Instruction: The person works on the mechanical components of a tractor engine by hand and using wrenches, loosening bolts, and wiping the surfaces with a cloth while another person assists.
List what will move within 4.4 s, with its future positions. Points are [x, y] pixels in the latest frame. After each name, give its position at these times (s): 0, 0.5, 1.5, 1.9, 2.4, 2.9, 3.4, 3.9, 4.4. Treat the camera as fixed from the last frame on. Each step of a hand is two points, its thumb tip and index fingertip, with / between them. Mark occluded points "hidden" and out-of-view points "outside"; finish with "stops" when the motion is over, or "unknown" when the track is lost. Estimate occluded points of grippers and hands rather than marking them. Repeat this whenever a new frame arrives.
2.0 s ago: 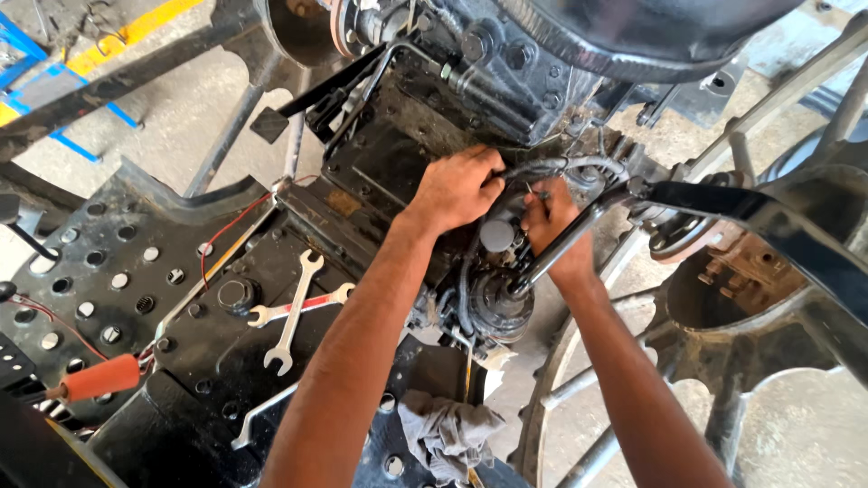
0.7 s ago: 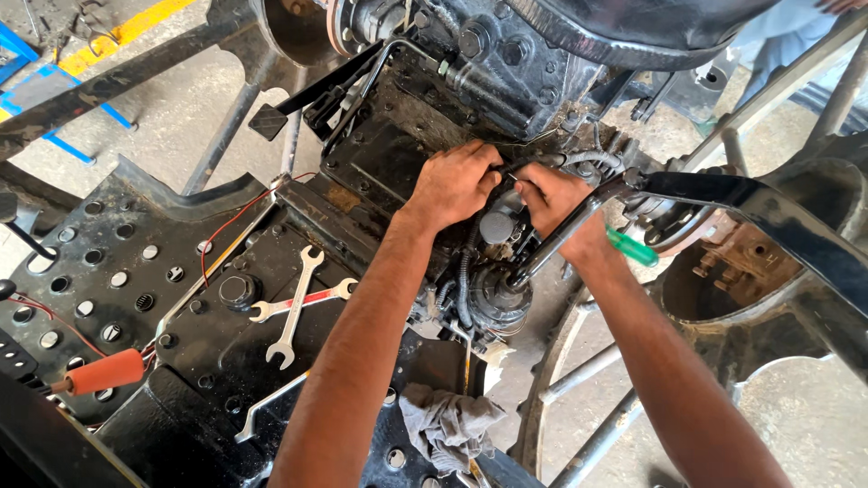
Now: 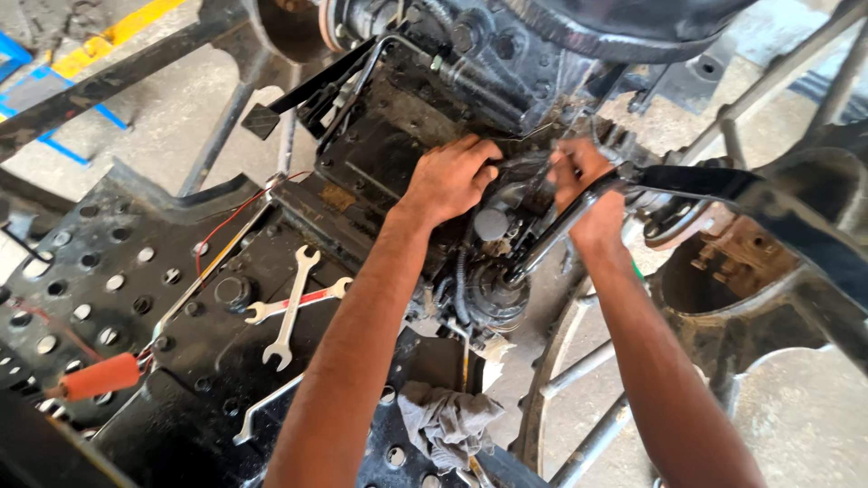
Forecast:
green-handled screwdriver with yellow shaft: [627, 255] [582, 278] [559, 267] [550, 263] [552, 268] [573, 279] hidden hidden hidden
black corrugated cable sleeve: [529, 159] [528, 159] [526, 145] [530, 149] [531, 216] [533, 207] [528, 198] [527, 197] [521, 200]
left hand: [491, 173]/[490, 159] [491, 172]/[493, 153] [474, 159]/[466, 152] [494, 161]/[501, 149] [510, 207]/[528, 201] [505, 208]/[521, 200] [495, 214]/[508, 210] [495, 219]/[498, 215] [479, 225]/[477, 227]
right hand: [553, 158]/[555, 151] [513, 193]/[515, 192] [524, 191]/[525, 195] [549, 169]/[533, 175] [585, 200]/[584, 207] [583, 208]/[578, 221] [533, 189]/[545, 184] [519, 221]/[522, 205] [515, 225]/[520, 218]

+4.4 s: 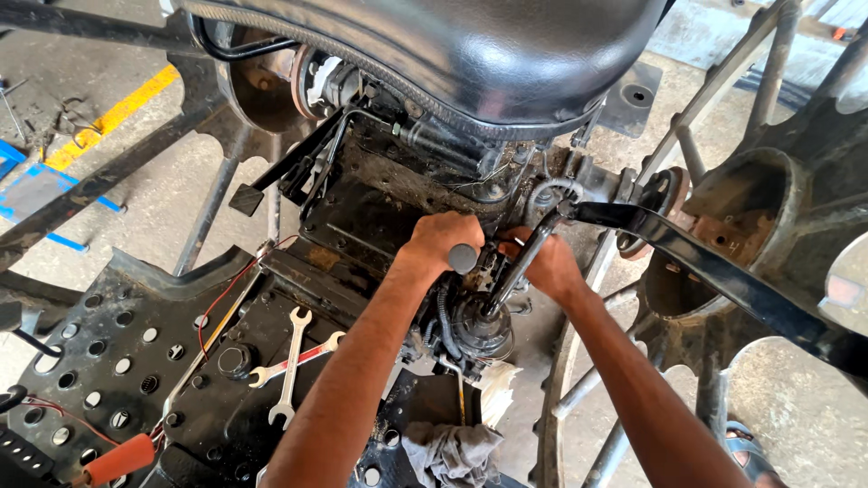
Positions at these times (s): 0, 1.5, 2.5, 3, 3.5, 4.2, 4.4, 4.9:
grey cloth rag: [450, 453] hidden outside [479, 464] [422, 411] [349, 396] [352, 390] hidden
left hand: [465, 253]/[464, 255] [483, 462]/[478, 430] [439, 438]/[452, 427] [457, 421]/[475, 419] [414, 407]/[422, 361] [346, 328]/[337, 307] [332, 325]/[329, 324] [282, 354]/[293, 348]
right hand: [501, 248]/[506, 240] [602, 394]/[586, 394] [464, 438]/[447, 424] [500, 393]/[487, 391] [439, 335]/[419, 312] [377, 412]/[367, 361] [403, 361]/[385, 346] [375, 356]/[369, 346]

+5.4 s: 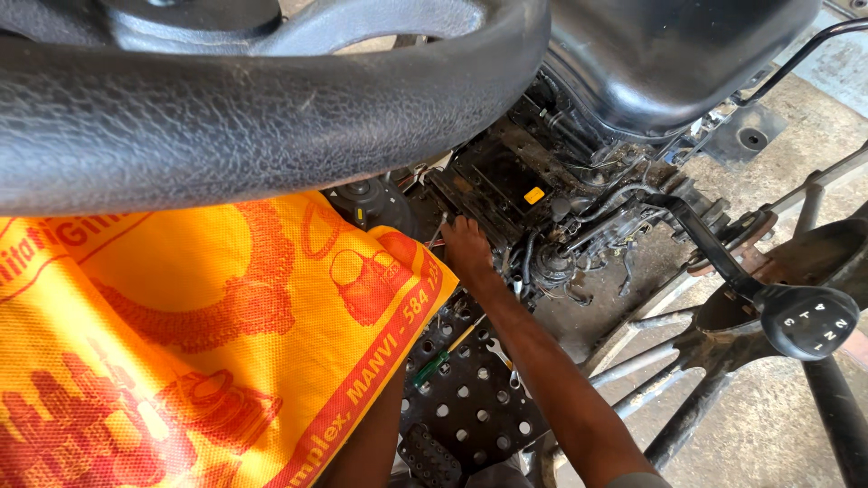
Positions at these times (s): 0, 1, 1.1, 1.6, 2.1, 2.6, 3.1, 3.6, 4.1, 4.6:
grey cloth rag: hidden [464, 321] [465, 327] [470, 334] [477, 334] [465, 337] [465, 338] [469, 316] [471, 322] [468, 331]
open-ended wrench with yellow band: [438, 232] [518, 273] [532, 285] [525, 311] [533, 317] [474, 369] [495, 356] stops
left hand: [407, 232]/[413, 230] [478, 295]/[489, 288] [484, 304]/[498, 294] [492, 296]/[495, 302] [482, 293]/[493, 292] [473, 293]/[487, 288] [472, 290]/[485, 286] [467, 274]/[479, 268] [478, 270]/[485, 269] [484, 282]/[487, 282]
right hand: [449, 246]/[446, 232] [513, 283]/[515, 274] [523, 292]/[523, 286] [558, 313]/[549, 311] [563, 327]/[556, 323] [487, 379]/[487, 363] [561, 333]/[553, 316] [746, 231]/[731, 228] [535, 305]/[530, 299] [459, 350]/[464, 341]

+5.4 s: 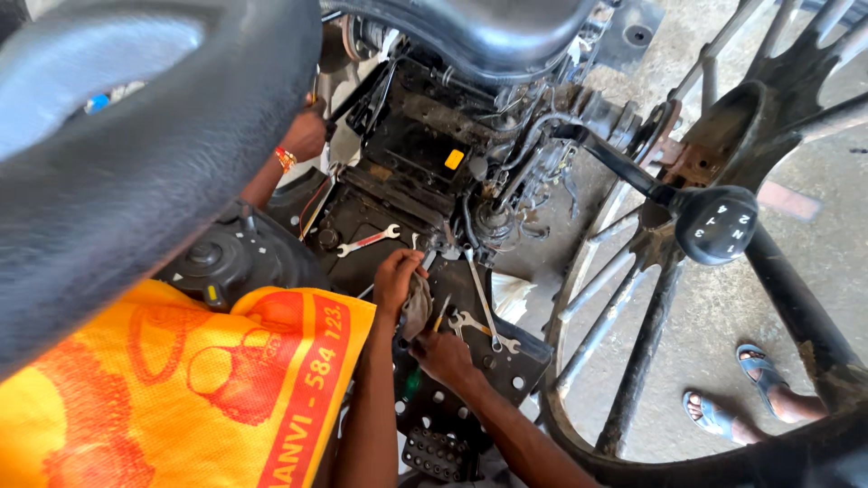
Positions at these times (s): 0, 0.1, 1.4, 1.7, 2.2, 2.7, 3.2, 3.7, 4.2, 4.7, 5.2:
green-handled screwdriver with yellow shaft: [434, 329] [430, 340] [515, 112] [521, 115] [480, 103] [447, 65] [480, 100] [500, 128] [486, 112] [498, 126] [482, 123]
grey cloth rag: [416, 306] [413, 306] [437, 215] stops
left hand: [414, 259]/[420, 259] [412, 258]/[419, 257] [434, 165]/[435, 164] stops
right hand: [409, 349]/[415, 340] [410, 352]/[416, 343] [527, 118]/[518, 112] [532, 124]/[525, 121] [493, 117]/[492, 108] [468, 76]/[450, 49] [491, 101]/[501, 104] [514, 142]/[527, 144] [498, 117]/[504, 123] [508, 136]/[517, 143] [493, 132]/[498, 144]

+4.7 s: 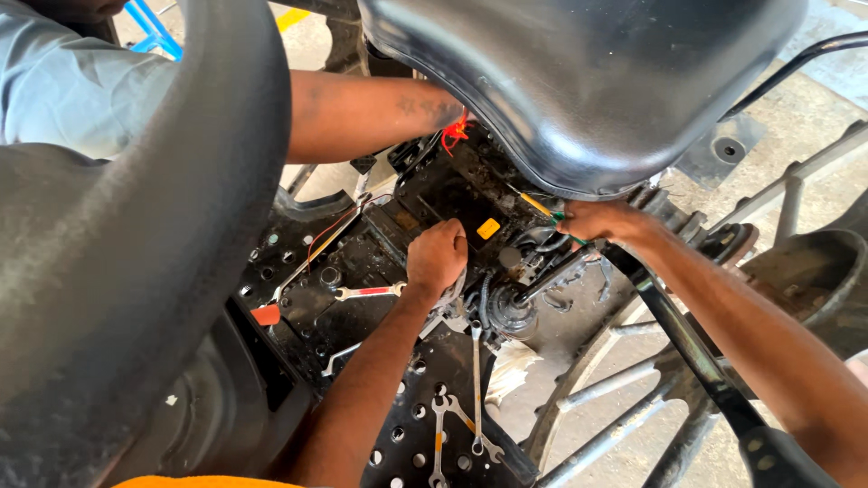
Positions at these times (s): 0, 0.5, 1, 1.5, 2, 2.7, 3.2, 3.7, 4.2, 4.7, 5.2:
green-handled screwdriver with yellow shaft: [549, 213] [533, 202] [550, 221] [555, 223] [552, 225] [582, 213] [612, 237] [611, 231] [603, 227] [554, 216] [577, 236]
right hand: [557, 226]/[564, 234] [542, 215]/[544, 226] [563, 228]/[557, 236] [564, 229]/[567, 237] [568, 241]/[560, 223] [597, 212]/[587, 207] [625, 254]/[605, 237] [628, 248]/[610, 231] [620, 244]/[604, 228] [565, 236]/[552, 215] [597, 247]/[590, 234]

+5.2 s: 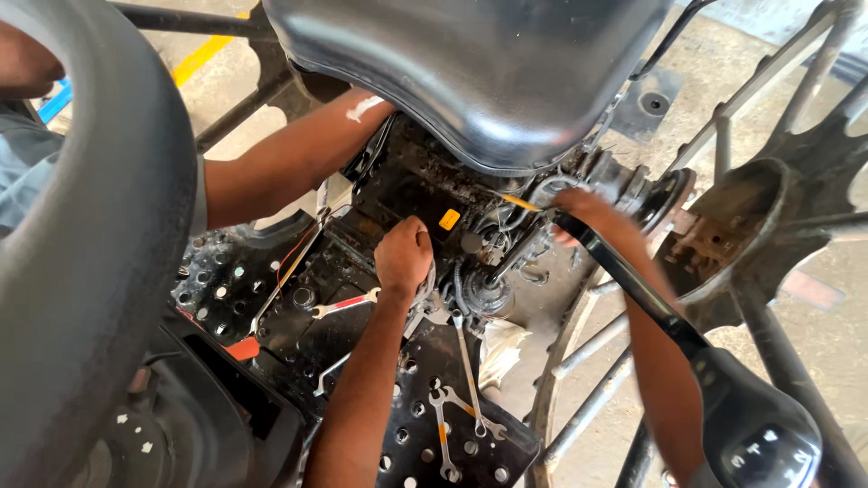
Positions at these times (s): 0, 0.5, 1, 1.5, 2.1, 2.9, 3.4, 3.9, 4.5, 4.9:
green-handled screwdriver with yellow shaft: [533, 209] [521, 204] [540, 208] [499, 185] [476, 179] [464, 170] [461, 173] [457, 172] stops
right hand: [553, 216]/[545, 205] [538, 219]/[529, 204] [561, 217]/[551, 209] [515, 197]/[522, 212] [485, 183]/[475, 176] [477, 180]/[473, 176] [474, 185]/[465, 172] [469, 188]/[459, 167] stops

